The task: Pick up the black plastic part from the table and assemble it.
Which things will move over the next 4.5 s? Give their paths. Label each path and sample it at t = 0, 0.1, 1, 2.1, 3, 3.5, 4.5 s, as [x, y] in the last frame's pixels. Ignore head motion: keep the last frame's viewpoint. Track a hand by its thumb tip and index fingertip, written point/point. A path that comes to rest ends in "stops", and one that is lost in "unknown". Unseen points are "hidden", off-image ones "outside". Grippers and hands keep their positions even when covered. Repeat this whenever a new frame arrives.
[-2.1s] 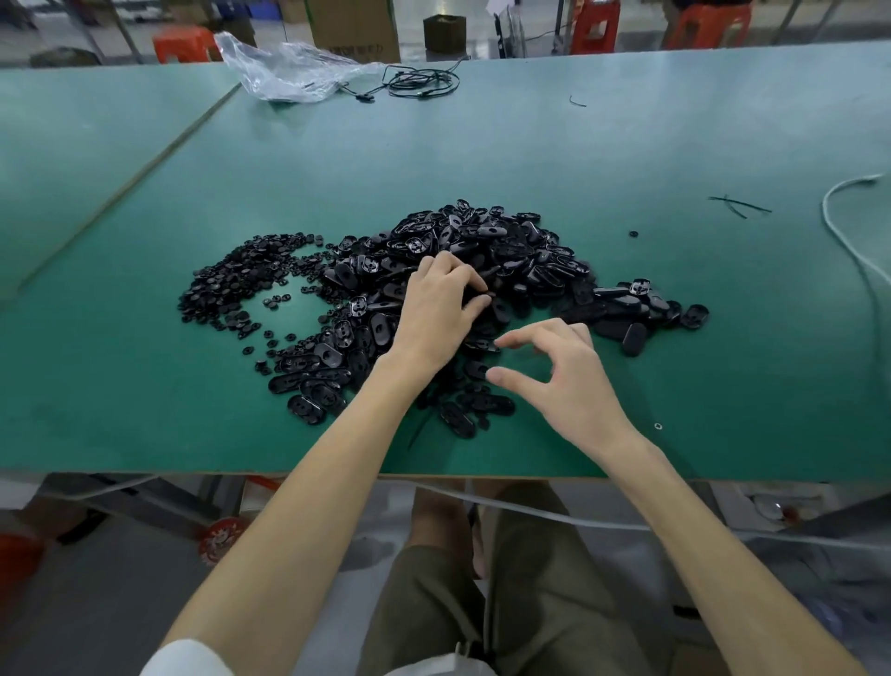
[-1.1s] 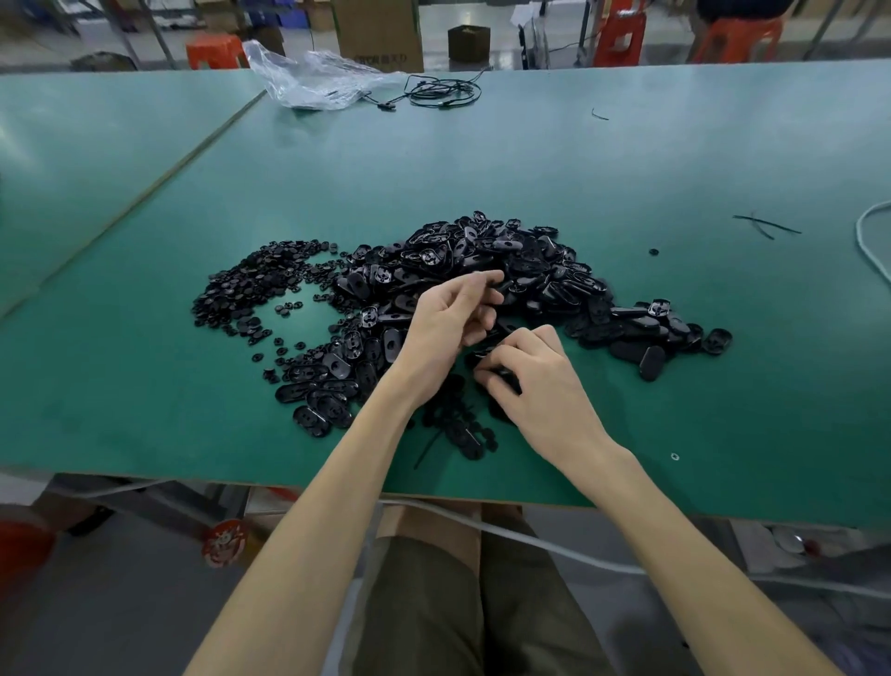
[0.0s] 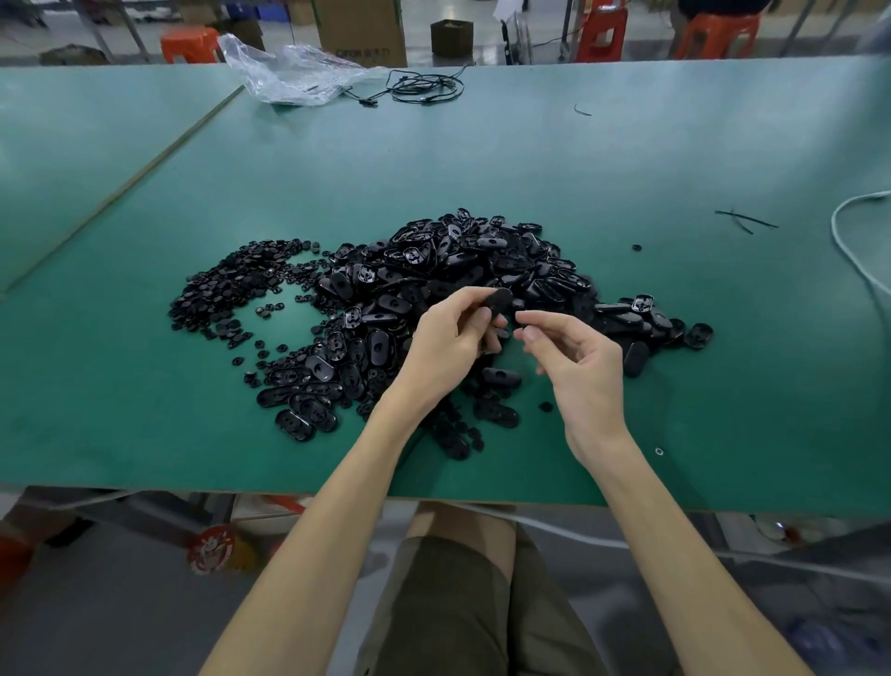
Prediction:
black oval plastic shell: [498, 301] [511, 308] [526, 322] [506, 312] [509, 336] [518, 336] hidden
left hand: [479, 313]/[500, 302] [487, 317]/[498, 305] [509, 326]/[518, 312] [496, 323]/[498, 311] [497, 342]/[506, 332] [511, 336]/[513, 326] [490, 334]/[500, 315]
right hand: [525, 331]/[521, 315] [529, 331]/[530, 314] [536, 328]/[539, 319] [524, 339]/[505, 316] [517, 344]/[519, 333] [529, 342]/[518, 331] [581, 336]/[607, 297]

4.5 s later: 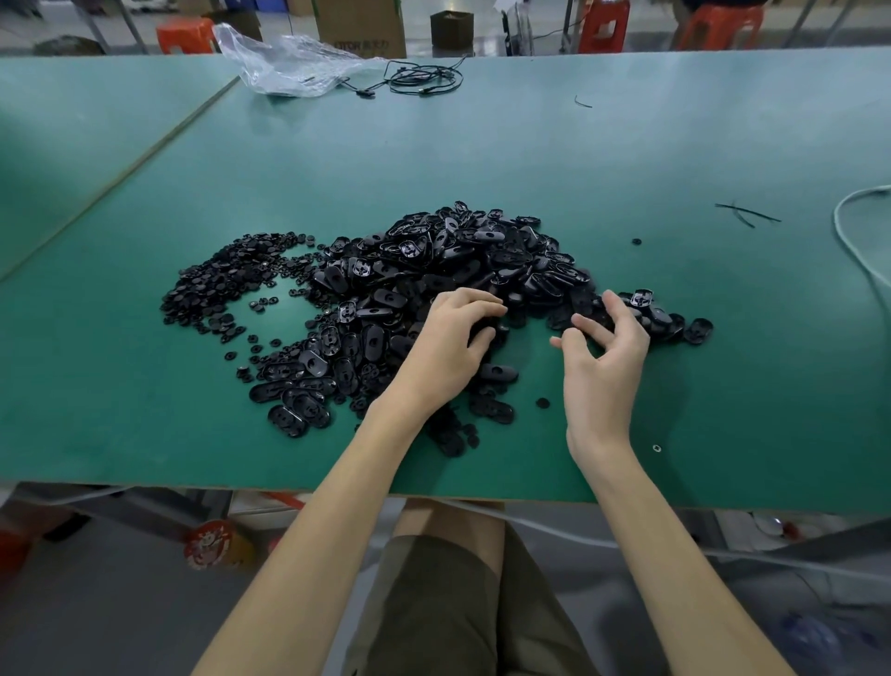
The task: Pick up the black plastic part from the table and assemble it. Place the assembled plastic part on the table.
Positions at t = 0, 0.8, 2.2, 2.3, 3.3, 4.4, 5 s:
black oval plastic shell: hidden [464, 285] [487, 302] [486, 305] [511, 307] [506, 313] [518, 314]
left hand: [486, 328]/[496, 308] [451, 279]/[461, 283] [481, 308]/[506, 301] [485, 316]/[508, 302] [500, 319]/[518, 319] [503, 316]/[496, 316] [508, 328]/[505, 324]
right hand: [578, 330]/[605, 290] [454, 384]/[460, 362] [528, 328]/[522, 315] [529, 329]/[524, 316] [543, 321]/[539, 309] [526, 326]/[530, 317] [531, 326]/[531, 320]

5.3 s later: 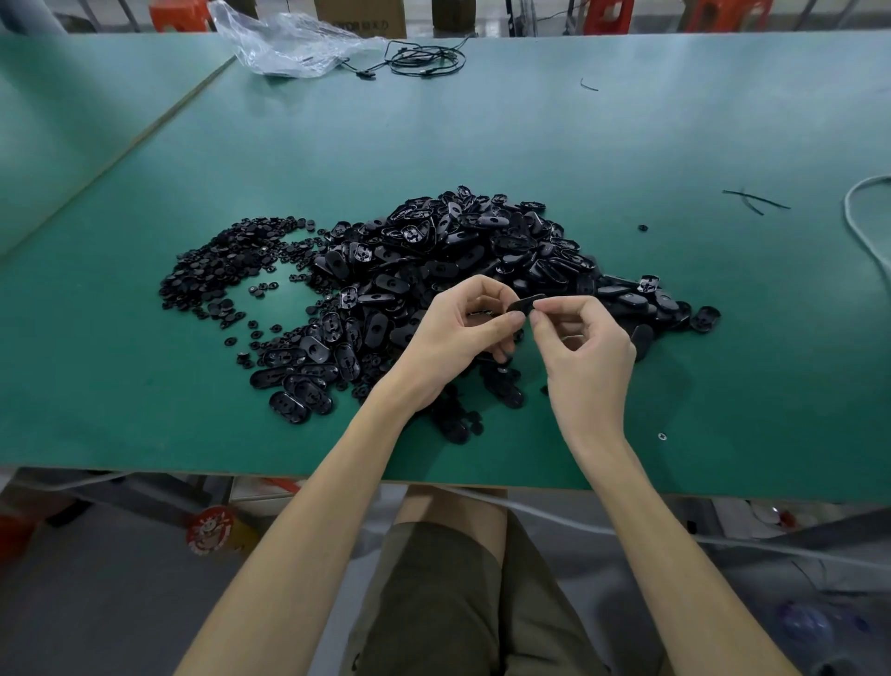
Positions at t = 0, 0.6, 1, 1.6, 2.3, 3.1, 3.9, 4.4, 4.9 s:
black oval plastic shell: [526, 302] [520, 309] [513, 301] [526, 309] [513, 325] [527, 312] [610, 285] stops
black oval plastic shell: hidden hidden hidden hidden hidden hidden hidden [478, 296] [463, 279]
left hand: [516, 321]/[511, 311] [515, 321]/[513, 314] [500, 308]/[501, 306] [514, 319]/[517, 317] [505, 327]/[509, 325] [511, 318]/[516, 305] [500, 327]/[511, 302] [462, 290]/[484, 289] [453, 282]/[461, 268]
right hand: [536, 313]/[536, 307] [537, 317]/[530, 308] [522, 323]/[506, 297] [531, 315]/[531, 297] [524, 324]/[513, 314] [544, 311]/[531, 295] [576, 319]/[584, 287] [498, 344]/[496, 330] [465, 366]/[471, 353]

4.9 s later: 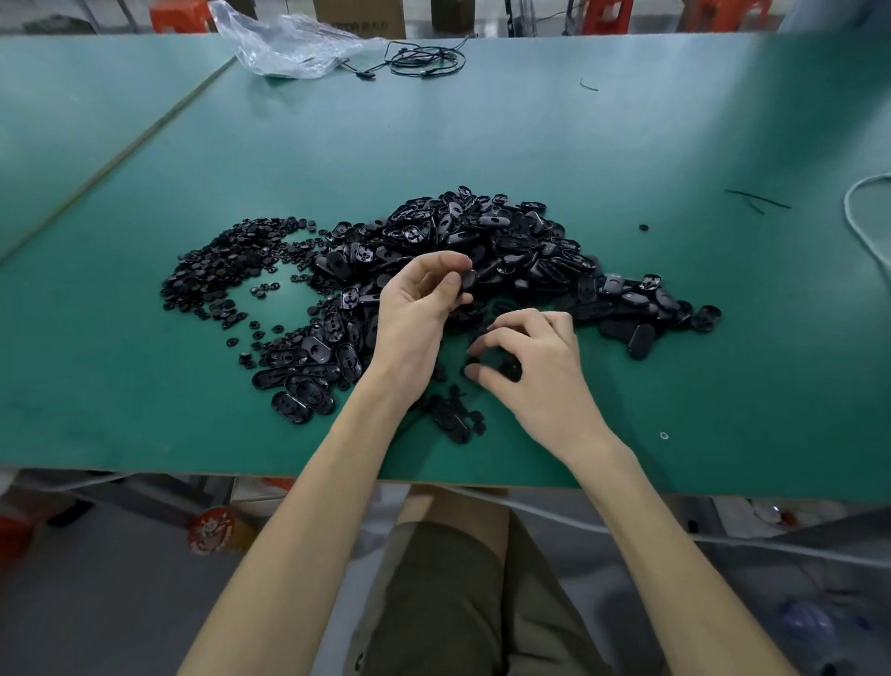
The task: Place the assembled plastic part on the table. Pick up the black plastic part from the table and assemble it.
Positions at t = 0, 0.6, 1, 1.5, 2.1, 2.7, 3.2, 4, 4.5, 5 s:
black oval plastic shell: [466, 280] [510, 304] [518, 305] [508, 308] [523, 309] [524, 310] [528, 312] [523, 314] [512, 315] [510, 318]
small black plastic button: [468, 365] [530, 310] [534, 311] [530, 314] hidden hidden hidden hidden hidden hidden
left hand: [457, 283]/[465, 270] [497, 306]/[499, 288] [503, 302]/[510, 290] [507, 325]/[519, 295] [507, 306]/[513, 302] [503, 308]/[509, 304] [518, 324]/[518, 310] [516, 327]/[518, 312] [502, 324]/[509, 306] [503, 327]/[503, 315]
right hand: [469, 367]/[475, 354] [536, 306]/[531, 316] [534, 315]/[539, 304] [533, 319]/[534, 307] [552, 305]/[536, 303] [547, 311]/[543, 301] [544, 316]/[539, 310] [538, 320]/[535, 316] [524, 327]/[518, 303] [513, 343]/[509, 310]

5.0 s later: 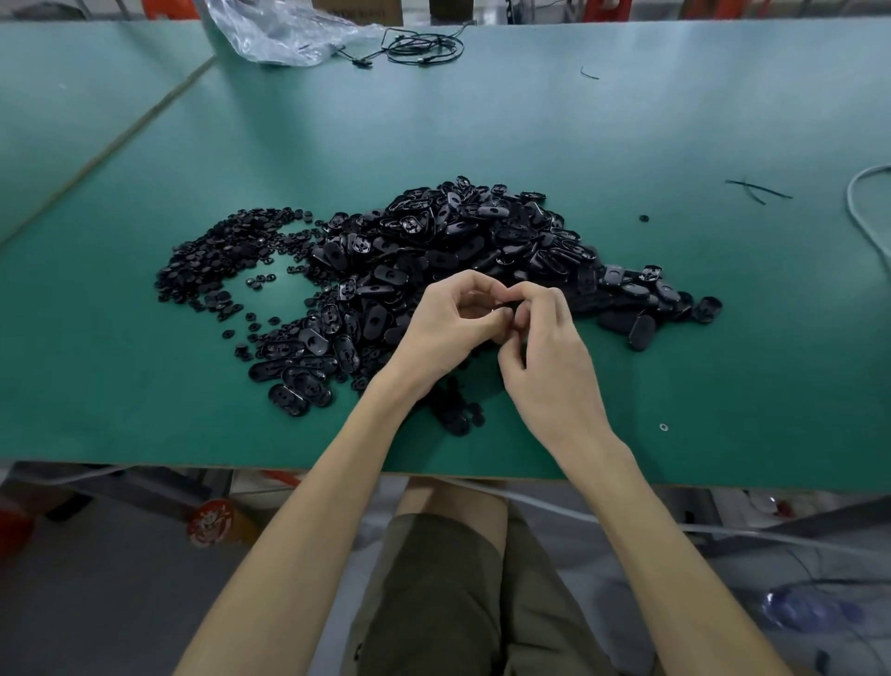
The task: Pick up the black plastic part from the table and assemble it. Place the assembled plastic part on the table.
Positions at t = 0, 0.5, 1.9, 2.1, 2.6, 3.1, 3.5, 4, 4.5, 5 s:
black oval plastic shell: [510, 307] [523, 313] [567, 276] [599, 283] stops
black oval plastic shell: hidden hidden hidden hidden [513, 305] [480, 299] [493, 302] [521, 305] [507, 298] [513, 300]
small black plastic button: hidden hidden hidden hidden hidden [510, 339] [534, 308] stops
left hand: [503, 316]/[502, 304] [511, 320]/[510, 308] [505, 322]/[511, 291] [524, 339]/[529, 315] [502, 291]/[509, 305] [471, 264]/[478, 299] [500, 288]/[506, 293] [515, 296]/[518, 299] [509, 320]/[505, 286] [518, 326]/[508, 284]
right hand: [512, 333]/[508, 299] [540, 304]/[533, 301] [577, 303]/[580, 268] [579, 311]/[606, 271] [522, 324]/[524, 314] [513, 336]/[516, 330] [531, 316]/[540, 303] [536, 316]/[531, 297] stops

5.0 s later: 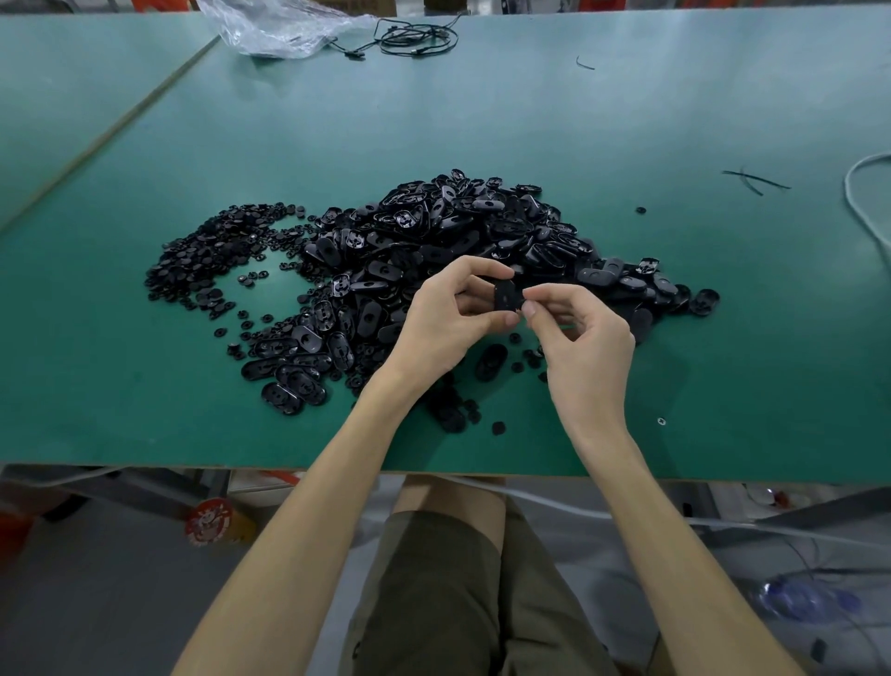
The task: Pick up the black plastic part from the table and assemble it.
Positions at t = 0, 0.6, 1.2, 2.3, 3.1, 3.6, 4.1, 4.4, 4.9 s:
left hand: [513, 320]/[503, 278] [494, 298]/[494, 276] [495, 299]/[505, 281] [509, 314]/[519, 287] [506, 303]/[514, 285] [509, 310]/[516, 289] [512, 311]/[514, 291] [511, 312]/[516, 291] [498, 304]/[499, 289]
right hand: [530, 306]/[524, 292] [535, 303]/[527, 290] [529, 301]/[530, 294] [533, 299]/[532, 294] [534, 298]/[536, 292] [532, 300]/[533, 299] [536, 300]/[538, 298] [538, 300]/[540, 298] [522, 313]/[507, 298]

